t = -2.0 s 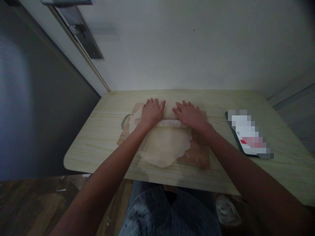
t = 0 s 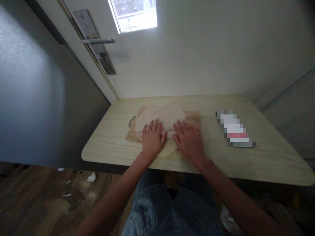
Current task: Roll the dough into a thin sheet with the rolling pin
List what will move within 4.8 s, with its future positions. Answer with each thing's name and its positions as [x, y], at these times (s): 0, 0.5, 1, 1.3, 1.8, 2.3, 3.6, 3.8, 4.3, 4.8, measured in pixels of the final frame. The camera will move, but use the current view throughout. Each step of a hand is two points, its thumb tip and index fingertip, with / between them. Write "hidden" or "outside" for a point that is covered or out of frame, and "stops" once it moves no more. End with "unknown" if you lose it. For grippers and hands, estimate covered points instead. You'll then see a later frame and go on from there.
wooden rolling pin: [170, 134] [169, 125] [169, 120] [169, 120] [170, 124] [169, 135] [171, 119] [172, 118] [171, 123] [169, 133]
left hand: [165, 133]/[162, 123] [167, 113]/[163, 109] [166, 101]/[163, 107] [167, 103]/[163, 108] [167, 116]/[164, 113] [168, 137]/[165, 126] [173, 107]/[168, 107] [172, 107]/[167, 108] [170, 116]/[167, 114] [170, 133]/[165, 125]
right hand: [174, 136]/[174, 125] [172, 116]/[173, 110] [172, 105]/[174, 101] [172, 107]/[174, 105] [172, 118]/[172, 113] [172, 137]/[172, 127] [174, 109]/[176, 109] [175, 109]/[176, 109] [175, 116]/[175, 114] [174, 132]/[174, 125]

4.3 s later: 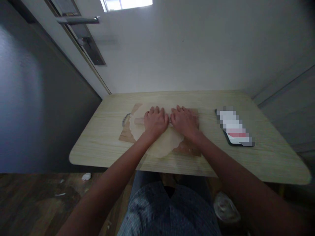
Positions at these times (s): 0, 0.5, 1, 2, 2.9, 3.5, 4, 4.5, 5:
wooden rolling pin: [168, 121] [166, 133] [166, 143] [162, 121] [162, 123] [163, 136] [165, 143] [164, 130] [162, 125]
left hand: [167, 115]/[164, 111] [167, 133]/[162, 124] [164, 154]/[162, 140] [152, 104]/[148, 102] [155, 111]/[151, 112] [158, 136]/[155, 127] [161, 153]/[157, 138] [158, 127]/[154, 122] [158, 123]/[152, 117]
right hand: [173, 114]/[172, 112] [172, 132]/[171, 124] [175, 149]/[172, 136] [162, 110]/[164, 102] [164, 116]/[164, 111] [168, 137]/[165, 127] [171, 154]/[167, 139] [163, 130]/[163, 122] [160, 124]/[161, 117]

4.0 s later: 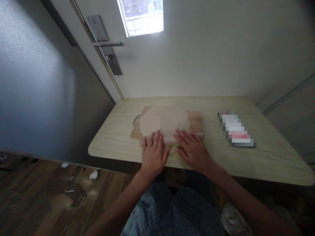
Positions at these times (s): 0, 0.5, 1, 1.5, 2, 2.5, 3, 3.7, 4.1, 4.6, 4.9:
wooden rolling pin: [171, 140] [170, 128] [168, 125] [169, 131] [170, 136] [158, 119] [154, 125] [154, 125] [145, 117] [151, 104] [161, 106]
thin round dough sheet: [165, 125] [165, 125] [165, 125] [165, 125] [165, 125] [165, 125] [165, 125] [159, 134] [156, 130] [159, 128] [173, 124]
left hand: [168, 148]/[164, 135] [165, 126]/[162, 122] [165, 123]/[160, 118] [167, 130]/[159, 125] [169, 142]/[165, 134] [149, 131]/[146, 131] [145, 135]/[143, 128] [145, 135]/[143, 130] [135, 130]/[134, 128] [143, 109]/[141, 110] [154, 109]/[152, 109]
right hand: [176, 149]/[173, 136] [170, 129]/[169, 122] [167, 123]/[168, 118] [169, 128]/[168, 123] [173, 136]/[170, 129] [195, 130]/[194, 118] [186, 135]/[188, 123] [180, 154]/[167, 149] [173, 148]/[162, 147] [183, 151]/[170, 148] [203, 161]/[187, 153]

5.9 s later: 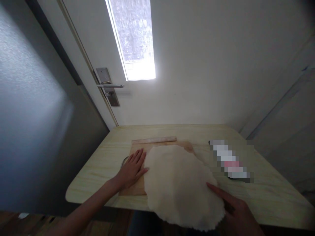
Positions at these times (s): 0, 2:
thin round dough sheet: [180, 186] [185, 133]
left hand: [147, 169]/[146, 154] [158, 136]/[162, 137]
right hand: [216, 205]/[206, 187] [193, 104]/[182, 94]

